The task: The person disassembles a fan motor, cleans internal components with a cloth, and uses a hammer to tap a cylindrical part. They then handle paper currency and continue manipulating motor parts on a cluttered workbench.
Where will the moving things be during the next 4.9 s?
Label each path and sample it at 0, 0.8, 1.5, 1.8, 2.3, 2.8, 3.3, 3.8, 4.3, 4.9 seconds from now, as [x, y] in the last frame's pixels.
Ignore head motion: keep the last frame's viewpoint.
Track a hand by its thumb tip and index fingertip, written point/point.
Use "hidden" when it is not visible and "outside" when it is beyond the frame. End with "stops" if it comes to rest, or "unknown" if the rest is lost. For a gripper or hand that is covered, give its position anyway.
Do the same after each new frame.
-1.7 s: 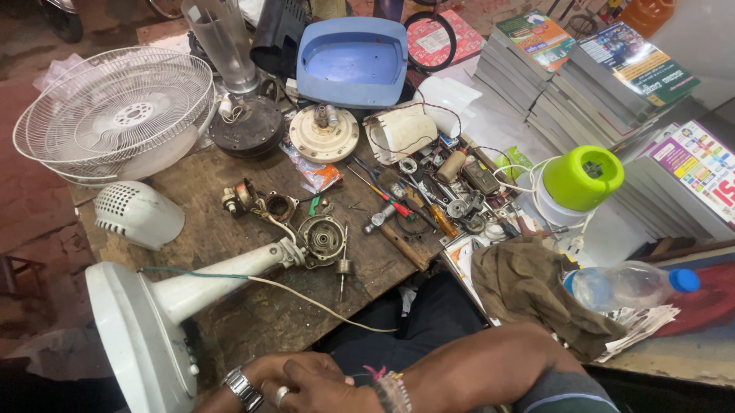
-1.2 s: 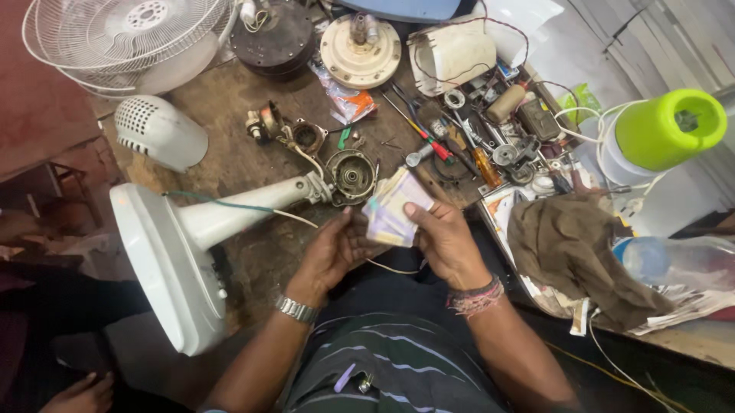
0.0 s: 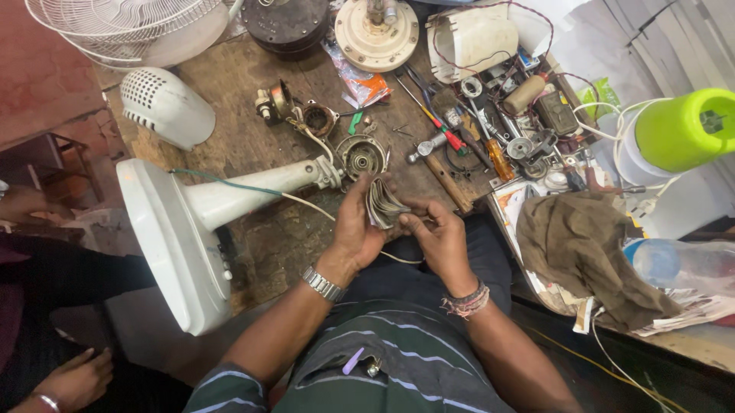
wad of pale green banknotes: [385, 203] [398, 197] [403, 194] [447, 185] [458, 199] [377, 225] [388, 226] [396, 229] stops
folded pink banknotes: hidden hidden [368, 205] [379, 196] [396, 198] [415, 200] stops
left hand: [361, 177]/[388, 177] [376, 183]/[386, 175] [359, 182]/[381, 177] [360, 180]/[372, 172] [423, 201]/[423, 191] [353, 199]/[384, 195] [364, 192]/[402, 204] [373, 191]/[406, 207] [376, 190]/[407, 207] [379, 190]/[409, 209]
right hand: [403, 218]/[404, 201] [420, 204]/[424, 182] [424, 203]/[429, 188] [464, 199]/[471, 187] [475, 212]/[480, 203] [388, 258]/[397, 231] [414, 252]/[408, 244] [409, 250]/[417, 240] [410, 251]/[409, 239] [412, 248]/[416, 238]

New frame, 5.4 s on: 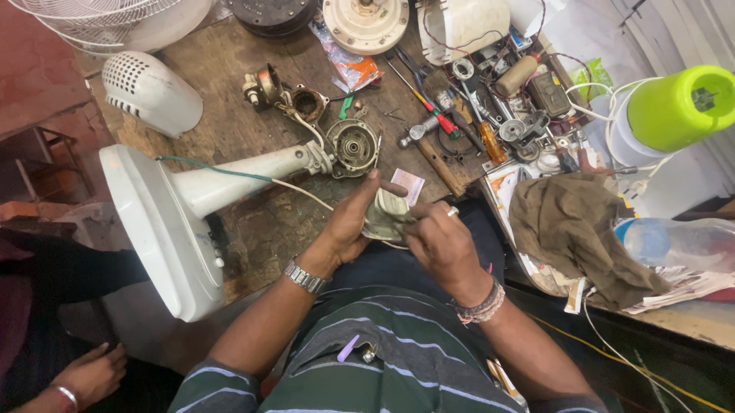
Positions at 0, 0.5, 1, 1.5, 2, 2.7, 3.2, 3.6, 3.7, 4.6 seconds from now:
wad of pale green banknotes: [388, 216] [388, 213] [402, 211] [421, 194] [144, 199] [23, 319] hidden hidden hidden hidden
folded pink banknotes: [408, 185] [408, 185] [408, 185] [408, 185] [408, 185] [408, 185] [403, 192] [398, 193] [397, 197] [397, 189]
purple banknotes: hidden hidden [380, 227] [387, 242] [379, 258] [359, 250] [345, 244] [351, 202] [350, 196] [356, 197]
left hand: [370, 173]/[402, 191] [376, 175]/[404, 193] [376, 176]/[404, 193] [398, 209]/[413, 210] [376, 224]/[388, 220] [347, 233]/[361, 228] [346, 230]/[359, 224] [361, 205]/[360, 191] [358, 199]/[357, 186] [364, 195]/[367, 181]
right hand: [405, 231]/[410, 226] [407, 237]/[382, 222] [407, 235]/[417, 226] [410, 216]/[419, 185] [150, 212]/[163, 146] [45, 339]/[60, 272] [399, 197]/[410, 174] [405, 201]/[415, 184] [409, 197]/[413, 186] [398, 196]/[403, 165]

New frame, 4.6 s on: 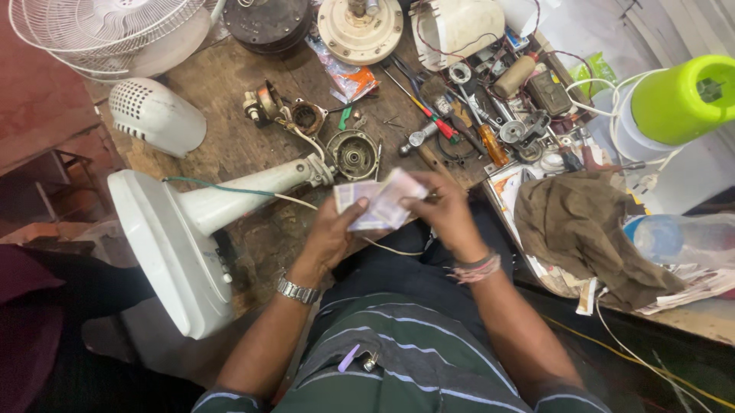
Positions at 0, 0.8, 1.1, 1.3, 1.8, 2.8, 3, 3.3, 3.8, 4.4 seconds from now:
folded pink banknotes: [399, 196] [407, 208] hidden hidden hidden hidden hidden hidden hidden hidden
left hand: [366, 204]/[370, 189] [336, 336]/[362, 302] [333, 332]/[362, 315] [331, 317]/[363, 306] [345, 294]/[346, 289] [348, 333]/[353, 326] [327, 332]/[349, 318] [342, 359]/[381, 337] [348, 369]/[391, 352] [347, 236]/[349, 219]
right hand: [401, 203]/[405, 172] [400, 223]/[388, 207] unknown

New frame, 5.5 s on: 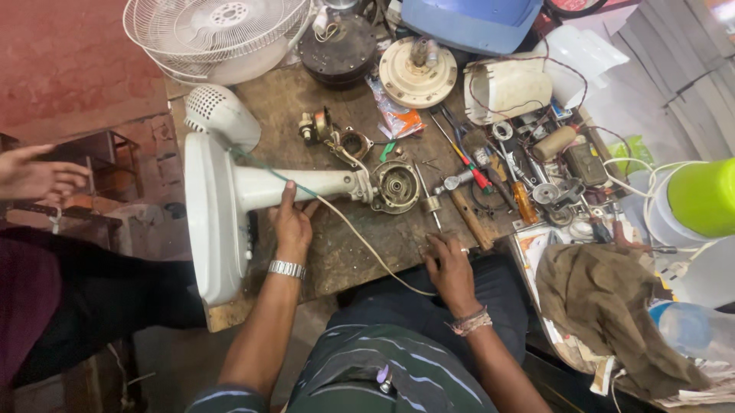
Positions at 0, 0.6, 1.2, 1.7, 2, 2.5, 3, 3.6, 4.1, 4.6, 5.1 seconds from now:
white table fan body: [249, 193] [248, 172] stops
left hand: [289, 178]/[284, 172] [325, 250]/[300, 222] [329, 268]/[302, 236] [330, 269]/[304, 237] [332, 264]/[307, 233] [328, 262]/[310, 235] [327, 264]/[309, 239] [355, 280]/[338, 243] [346, 283]/[328, 250] [348, 280]/[326, 245] [362, 286]/[344, 241]
right hand: [425, 256]/[429, 235] [444, 263]/[449, 251] [441, 278]/[442, 270] [419, 315]/[417, 313] [417, 304]/[413, 297] [424, 330]/[422, 321] [421, 347]/[407, 329] [435, 244]/[442, 243] [426, 234]/[436, 238] [425, 234]/[436, 240] [425, 224]/[440, 232]

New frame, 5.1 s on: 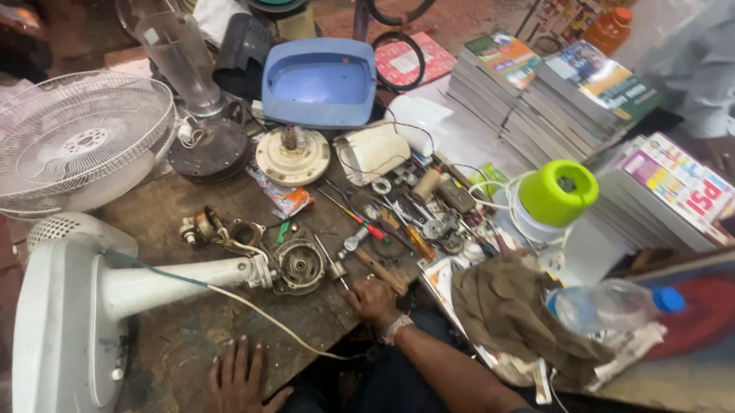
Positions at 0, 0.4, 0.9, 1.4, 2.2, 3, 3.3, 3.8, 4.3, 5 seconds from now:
grey flanged metal cylinder: hidden hidden hidden hidden hidden [386, 360] [281, 373] [194, 330] [244, 340] [205, 317]
left hand: [292, 383]/[260, 339] [311, 362]/[287, 311] [326, 374]/[299, 328] [316, 385]/[309, 359] [328, 367]/[303, 314] [244, 326]/[210, 317] [231, 353]/[187, 348] [286, 357]/[225, 342] [295, 326]/[274, 308] [260, 296]/[243, 292]
right hand: [341, 292]/[358, 295] [354, 327]/[363, 330] [346, 348]/[351, 343] [336, 353]/[340, 348] [359, 342]/[365, 339] [406, 316]/[399, 308] [350, 318]/[337, 301] [248, 320]/[244, 307] [313, 320]/[315, 300] [330, 313]/[336, 304]

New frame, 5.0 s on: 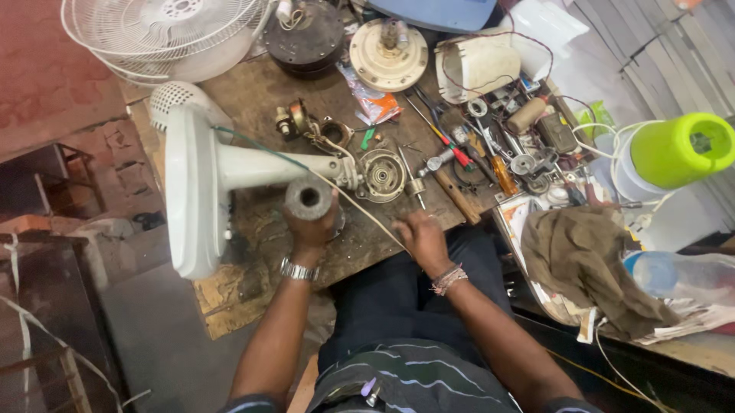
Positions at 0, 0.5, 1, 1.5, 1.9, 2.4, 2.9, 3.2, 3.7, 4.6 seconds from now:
motor rotor with steel shaft: [415, 186] [420, 185] [400, 186] [400, 182] [403, 176] [421, 231] [371, 267] [271, 220] [290, 221] [289, 217]
wooden-handled hammer: [449, 187] [449, 187] [449, 187] [449, 187] [449, 187] [449, 187] [443, 180] [442, 175] [437, 140] [336, 131]
left hand: [338, 194]/[323, 187] [341, 242]/[303, 230] [399, 181]/[403, 171] [385, 179]/[397, 173] [393, 176]/[398, 167] [414, 249]/[407, 233] [385, 272]/[368, 236] [303, 213]/[276, 183] [331, 202]/[308, 168] [330, 192]/[311, 176]
right hand: [393, 224]/[400, 217] [406, 189]/[425, 174] [410, 214]/[431, 179] [462, 215]/[404, 187] [470, 199]/[406, 186] [436, 224]/[428, 235] [432, 209]/[437, 203] [446, 197]/[453, 180] [442, 154]/[446, 136] [421, 200]/[387, 150]

